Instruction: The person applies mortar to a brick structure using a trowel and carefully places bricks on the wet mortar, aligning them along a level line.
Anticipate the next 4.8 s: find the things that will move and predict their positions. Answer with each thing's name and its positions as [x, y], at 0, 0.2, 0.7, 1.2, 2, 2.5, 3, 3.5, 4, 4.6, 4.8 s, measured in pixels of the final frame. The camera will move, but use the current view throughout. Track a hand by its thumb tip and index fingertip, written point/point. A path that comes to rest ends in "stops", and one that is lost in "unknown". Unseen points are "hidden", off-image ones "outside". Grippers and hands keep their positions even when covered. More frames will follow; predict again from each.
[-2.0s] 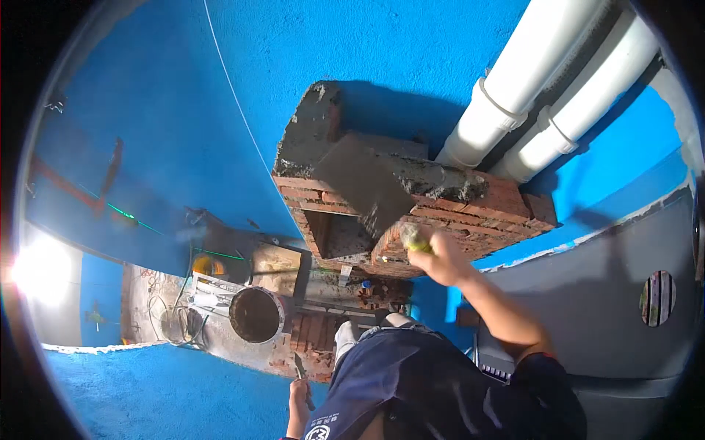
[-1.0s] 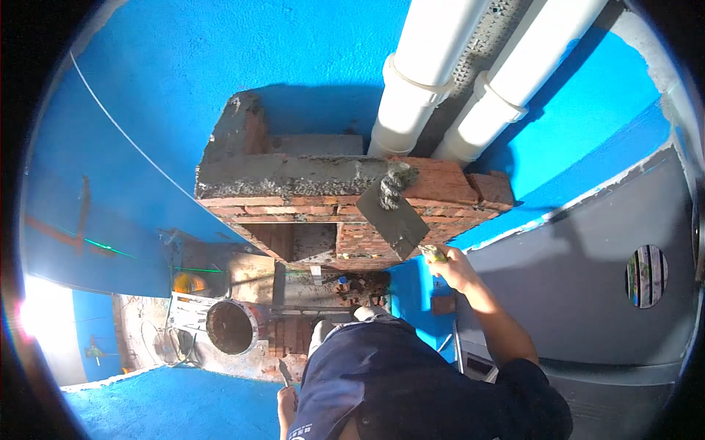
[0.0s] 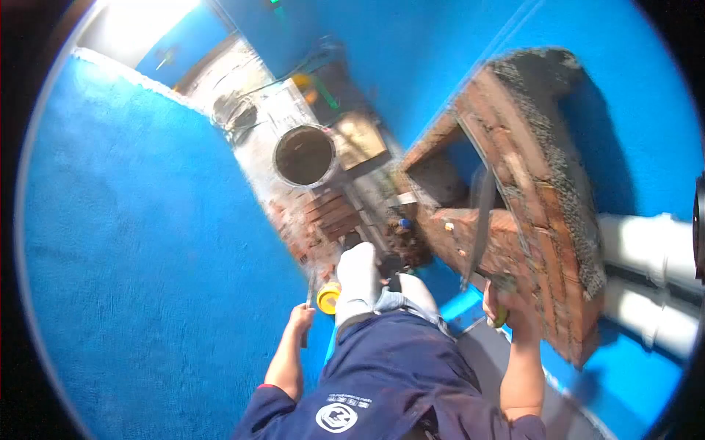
wide trowel with yellow-green handle: [480, 240] [383, 202] [321, 152] [332, 163] [310, 161] [344, 166] [586, 314] [609, 341] [618, 311] [604, 339] [604, 307]
narrow steel brick knife: [308, 299] [322, 320] [363, 364] [361, 360] [359, 355] [309, 300] [304, 245] [327, 241] [314, 234] [312, 195] [311, 193]
left hand: [314, 310]/[314, 312] [326, 336]/[327, 336] [376, 373]/[378, 374] [408, 362]/[409, 363] [370, 367]/[369, 370] [318, 312]/[318, 309] [304, 255]/[306, 253] [326, 250]/[327, 249] [312, 242]/[312, 244] [313, 201]/[312, 201] [311, 203]/[310, 204]
right hand: [498, 292]/[492, 294] [407, 213]/[413, 235] [331, 157]/[338, 154] [333, 167]/[344, 166] [321, 159]/[330, 158] [367, 187]/[380, 197] [582, 358]/[576, 357] [589, 365]/[598, 369] [598, 346]/[606, 354] [603, 380]/[589, 372] [608, 354]/[590, 346]

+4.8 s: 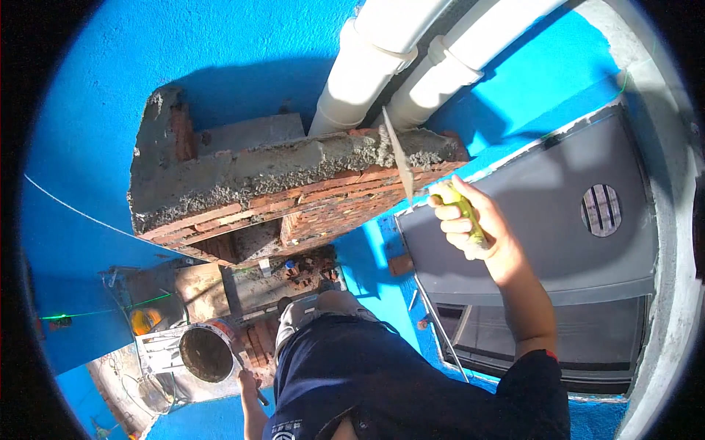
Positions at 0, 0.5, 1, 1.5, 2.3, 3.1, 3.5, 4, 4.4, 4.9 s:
wide trowel with yellow-green handle: [404, 170] [450, 162] [487, 157] [448, 138] [472, 193] [334, 215] [476, 157] [517, 165] [374, 217] [226, 345]
narrow steel brick knife: [241, 366] [242, 366] [239, 365] [239, 358] [240, 359] [235, 361] [236, 362] [254, 363] [291, 370] [392, 384]
left hand: [250, 369]/[251, 369] [248, 368]/[249, 370] [247, 370]/[248, 368] [247, 363]/[247, 362] [248, 365]/[250, 368] [241, 368]/[242, 369] [242, 368]/[243, 368] [261, 368]/[264, 372] [305, 371]/[304, 368] [406, 380]/[404, 380]
right hand: [461, 175]/[438, 201] [473, 183]/[483, 196] [507, 178]/[515, 186] [472, 180]/[468, 173] [439, 224]/[443, 219] [318, 277]/[316, 266] [444, 222]/[445, 214] [492, 203]/[500, 203] [397, 260]/[399, 251] [248, 332]/[243, 325]

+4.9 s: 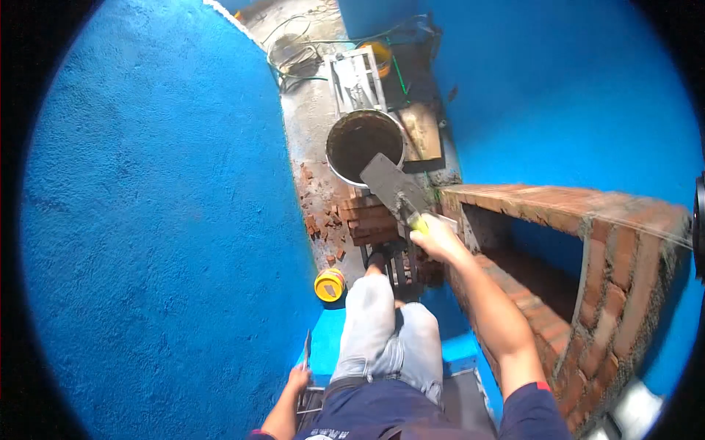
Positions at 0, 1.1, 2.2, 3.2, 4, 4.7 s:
wide trowel with yellow-green handle: [397, 192] [369, 161] outside outside outside outside
narrow steel brick knife: [306, 354] [326, 375] [380, 213] [357, 244] [374, 195] [403, 190]
left hand: [310, 371]/[309, 367] [328, 396]/[326, 393] [374, 224]/[370, 224] [346, 258]/[347, 258] [364, 213]/[364, 212] [379, 202]/[379, 201]
right hand: [417, 234]/[422, 224] [374, 169]/[378, 165] outside outside outside outside

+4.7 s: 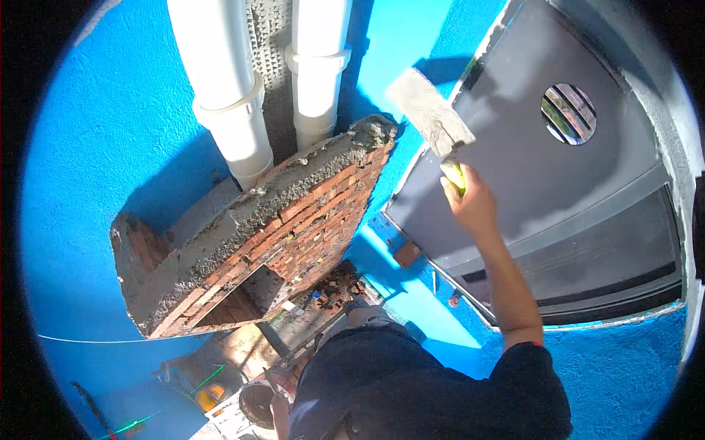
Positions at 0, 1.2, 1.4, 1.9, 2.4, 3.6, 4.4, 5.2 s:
wide trowel with yellow-green handle: [436, 121] [290, 259] [319, 216] [251, 310] [317, 331] [266, 395] stops
narrow steel brick knife: [272, 385] [287, 394] [298, 400] [307, 411] [329, 424] [349, 301] [366, 281] [363, 293]
red brick: hidden hidden hidden hidden hidden [317, 363] [332, 360] [320, 354]
left hand: [287, 396]/[287, 395] [302, 403]/[301, 402] [310, 407]/[306, 403] [321, 413]/[317, 411] [336, 422]/[336, 422] [342, 360]/[343, 362] [346, 364]/[348, 372] [333, 357]/[330, 361]
right hand: [443, 182]/[451, 169] [306, 309]/[306, 303] [306, 277]/[309, 286] [272, 353]/[268, 339] [311, 359]/[317, 353] [369, 310]/[376, 307] [400, 295]/[397, 294] [392, 307]/[391, 304]

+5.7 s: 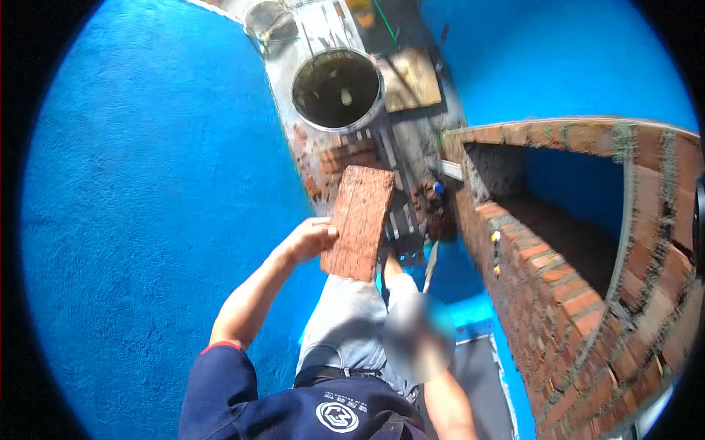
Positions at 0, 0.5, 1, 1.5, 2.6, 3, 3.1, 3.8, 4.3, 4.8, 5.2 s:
narrow steel brick knife: [430, 269] [444, 294] [457, 317] hidden hidden [444, 338] [443, 351] [616, 433] hidden hidden hidden
red brick: [358, 223] [341, 303] [645, 393] hidden hidden hidden hidden hidden hidden hidden hidden
left hand: [335, 230]/[347, 226] [283, 288]/[372, 273] unknown
right hand: [415, 314]/[419, 311] [440, 309]/[441, 313] [436, 337]/[436, 339] [390, 322]/[391, 321] [390, 334]/[387, 335] [398, 359]/[396, 360] [402, 373]/[400, 374] outside unknown

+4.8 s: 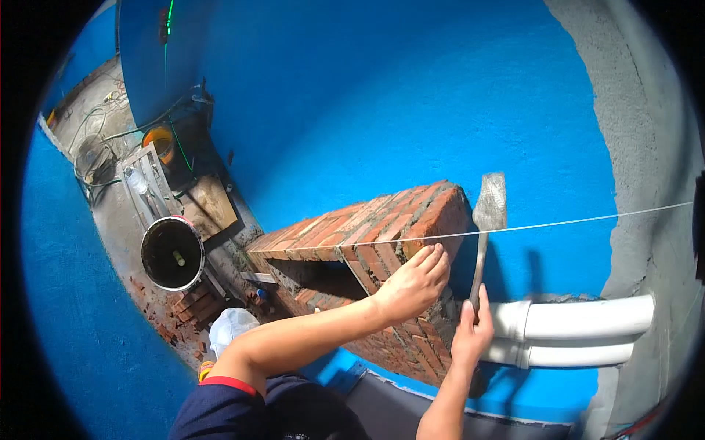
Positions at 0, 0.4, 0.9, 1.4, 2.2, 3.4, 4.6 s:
narrow steel brick knife: [484, 240] [463, 236] [464, 250] [471, 247] [467, 249] [313, 216] [388, 209]
left hand: [432, 289]/[443, 262] [431, 284]/[445, 258] [429, 282]/[445, 257] [433, 283]/[449, 265] [344, 273]/[340, 267] [311, 262]/[304, 270] [398, 217]/[389, 226]
right hand: [470, 303]/[483, 286] [459, 301]/[468, 281] [462, 313]/[470, 296] [467, 312]/[477, 296] [464, 315]/[469, 300] [340, 371]/[339, 363] [337, 417]/[338, 412]

